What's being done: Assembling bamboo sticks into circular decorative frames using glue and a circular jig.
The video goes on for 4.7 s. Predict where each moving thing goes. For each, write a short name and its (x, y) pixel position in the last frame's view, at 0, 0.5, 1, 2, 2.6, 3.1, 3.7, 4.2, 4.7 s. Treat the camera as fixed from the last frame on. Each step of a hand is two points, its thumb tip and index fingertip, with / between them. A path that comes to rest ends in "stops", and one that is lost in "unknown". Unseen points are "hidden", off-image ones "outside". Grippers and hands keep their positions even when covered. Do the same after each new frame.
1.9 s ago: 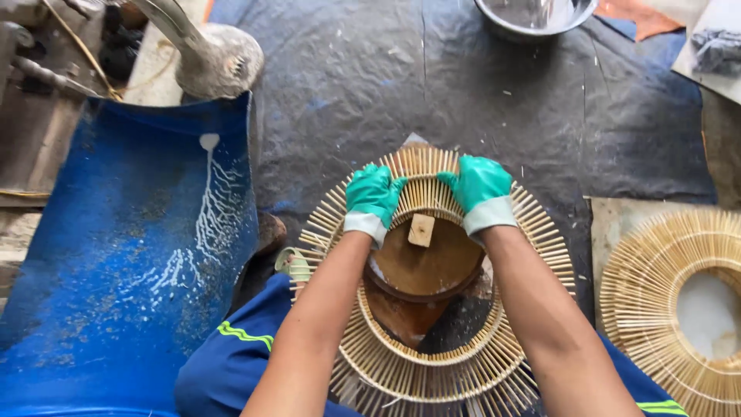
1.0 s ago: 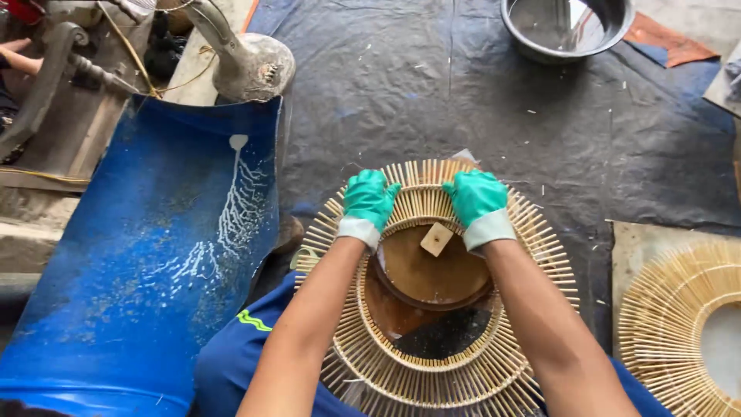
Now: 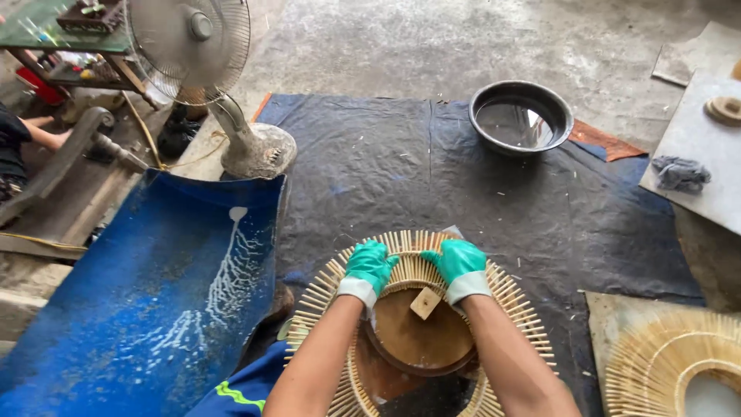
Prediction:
circular bamboo stick frame: (419, 359) (427, 317) (418, 307) (424, 282) (445, 305) (463, 299) (474, 302) (440, 307) (426, 312)
round wooden jig with center block: (423, 328) (423, 328) (423, 328) (423, 328) (449, 306) (468, 305) (477, 304) (441, 301) (426, 302)
left hand: (396, 259)/(385, 256) (336, 271)/(314, 268) (321, 275)/(316, 272) (368, 282)/(360, 266) (432, 337)/(407, 279) (429, 331)/(406, 277) (447, 329)/(416, 278) (431, 333)/(397, 282) (461, 329)/(440, 288)
right hand: (423, 253)/(445, 254) (548, 369)/(539, 378) (527, 327)/(527, 330) (475, 312)/(498, 300) outside outside outside outside unknown

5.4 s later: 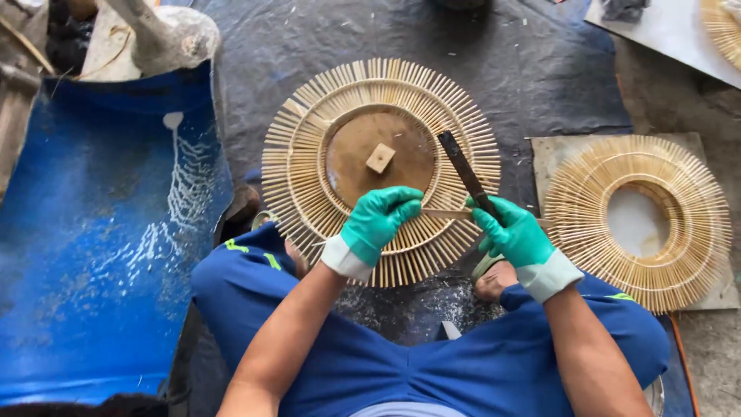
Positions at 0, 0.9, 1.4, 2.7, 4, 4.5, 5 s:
circular bamboo stick frame: (380, 168) (399, 160) (389, 159) (395, 164) (395, 157) (394, 157) (380, 159)
round wooden jig with center block: (380, 161) (396, 160) (389, 157) (394, 161) (394, 157) (391, 156) (380, 157)
long dark metal blade: (475, 188) (532, 196) (514, 296) (485, 297) (486, 277) (483, 273) (477, 286)
thin flat bamboo strip: (463, 214) (536, 219) (477, 236) (466, 257) (479, 245) (481, 245) (490, 247)
left hand: (415, 203)/(418, 194) (401, 194)/(367, 146) (406, 191)/(365, 142) (401, 196)/(369, 142) (401, 196)/(377, 135) (402, 193)/(371, 138) (417, 179)/(358, 151)
right hand: (476, 215)/(473, 200) (523, 204)/(531, 207) (517, 254)/(504, 249) (487, 264)/(474, 253) (490, 252)/(472, 256) (495, 249)/(476, 246) (486, 257)/(475, 242)

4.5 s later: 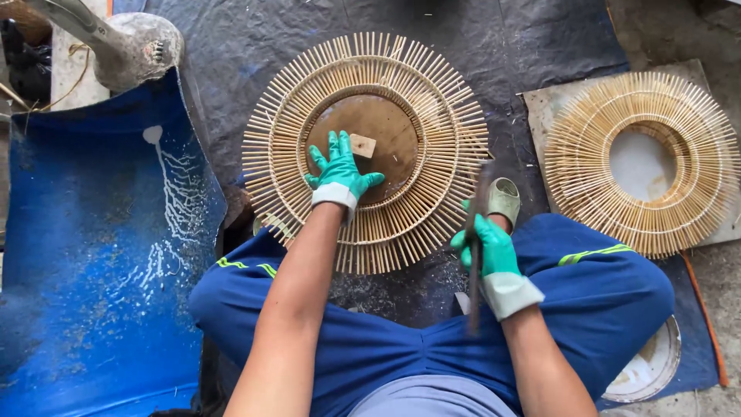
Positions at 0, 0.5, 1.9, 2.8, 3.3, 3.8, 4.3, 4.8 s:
long dark metal blade: (477, 249) (468, 266) (475, 265) (517, 170) (546, 204) (556, 211) (531, 161) (503, 237)
thin flat bamboo strip: (472, 220) (475, 224) (472, 227) (511, 177) (466, 182) (472, 195) (535, 183) (498, 208)
left hand: (383, 183)/(342, 132) (395, 166)/(331, 147) (375, 185)/(330, 142) (374, 187)/(342, 131) (376, 182)/(337, 129) (368, 184)/(343, 127) (375, 188)/(339, 129) (384, 181)/(340, 133)
right hand: (484, 224)/(466, 224) (474, 235)/(463, 221) (472, 236)/(454, 225) (497, 171)/(512, 172) (477, 179)/(479, 165) (479, 188)/(480, 182) (498, 168)/(511, 174) (503, 195)/(488, 211)

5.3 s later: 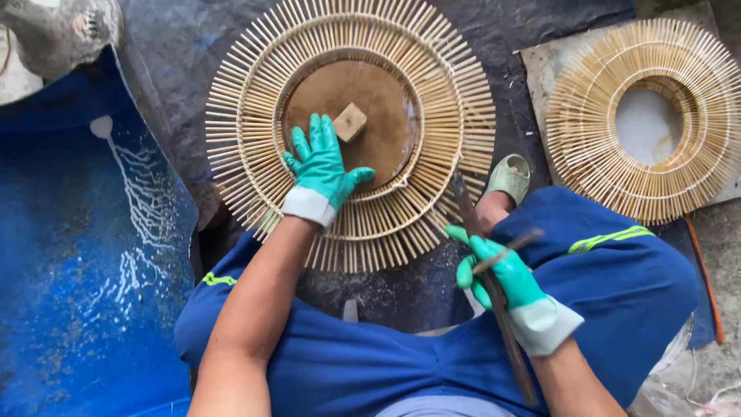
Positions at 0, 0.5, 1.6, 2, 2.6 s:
long dark metal blade: (493, 287) (498, 266) (484, 281) (474, 299) (480, 284)
thin flat bamboo strip: (500, 255) (520, 238) (508, 258) (499, 271) (499, 255)
right hand: (484, 235)/(458, 227) (489, 215)/(461, 207) (489, 230)/(459, 221) (472, 244)/(443, 236) (482, 233)/(452, 225)

